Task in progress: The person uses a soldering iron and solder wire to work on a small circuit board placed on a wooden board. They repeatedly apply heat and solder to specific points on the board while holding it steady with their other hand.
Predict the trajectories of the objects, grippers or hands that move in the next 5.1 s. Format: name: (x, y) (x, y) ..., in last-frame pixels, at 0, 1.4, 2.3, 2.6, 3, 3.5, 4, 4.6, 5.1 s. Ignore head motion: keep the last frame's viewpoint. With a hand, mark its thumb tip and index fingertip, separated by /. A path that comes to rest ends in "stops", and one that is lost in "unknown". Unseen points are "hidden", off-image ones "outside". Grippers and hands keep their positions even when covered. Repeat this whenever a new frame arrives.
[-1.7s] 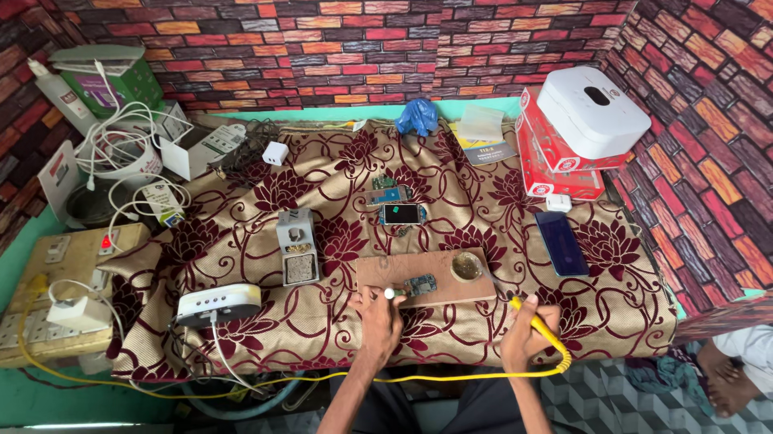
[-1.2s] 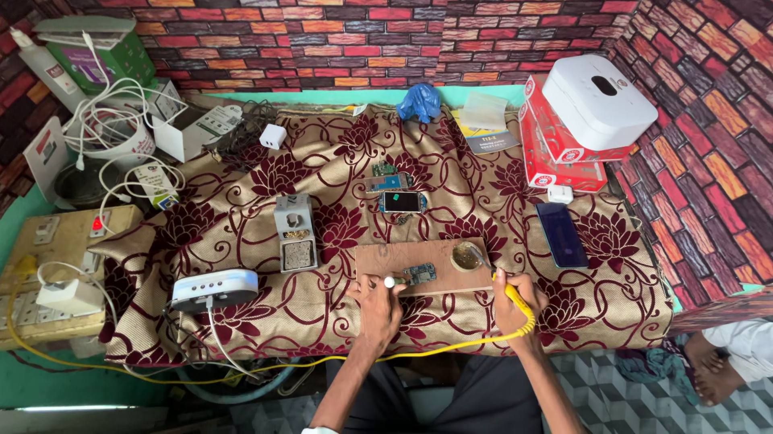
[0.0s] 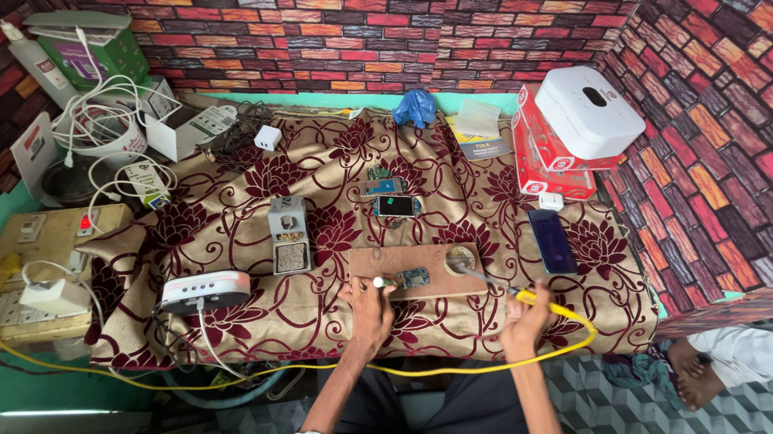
yellow soldering iron: (529, 297) (491, 306) (485, 262) (482, 281) (471, 317) (481, 321) (482, 321) (499, 297) (498, 301)
left hand: (385, 289)/(388, 285) (381, 303)/(390, 284) (381, 307)/(382, 282) (380, 308)/(384, 281) (384, 308)/(383, 283) (381, 306)/(381, 282) (381, 308)/(385, 283) (378, 308)/(384, 282) (384, 303)/(389, 280)
right hand: (538, 284)/(534, 294) (505, 296)/(508, 293) (480, 252)/(497, 251) (473, 267)/(489, 284) (466, 302)/(477, 316) (484, 308)/(495, 332) (487, 308)/(491, 330) (508, 290)/(510, 305) (510, 290)/(515, 290)

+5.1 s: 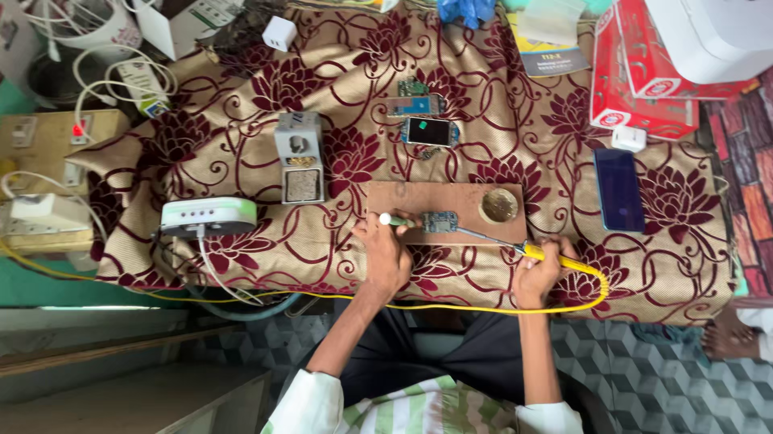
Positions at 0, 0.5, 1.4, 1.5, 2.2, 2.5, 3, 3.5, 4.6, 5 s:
yellow soldering iron: (531, 252) (525, 248) (509, 233) (512, 238) (526, 241) (544, 241) (600, 258) (558, 255) (550, 235) (557, 253)
right hand: (549, 242)/(554, 243) (539, 242)/(539, 252) (506, 219)/(525, 235) (510, 227)/(532, 242) (533, 231)/(538, 249) (556, 232)/(556, 240) (589, 275)/(614, 255) (558, 260)/(569, 251) (554, 232)/(562, 229) (595, 252)/(569, 255)

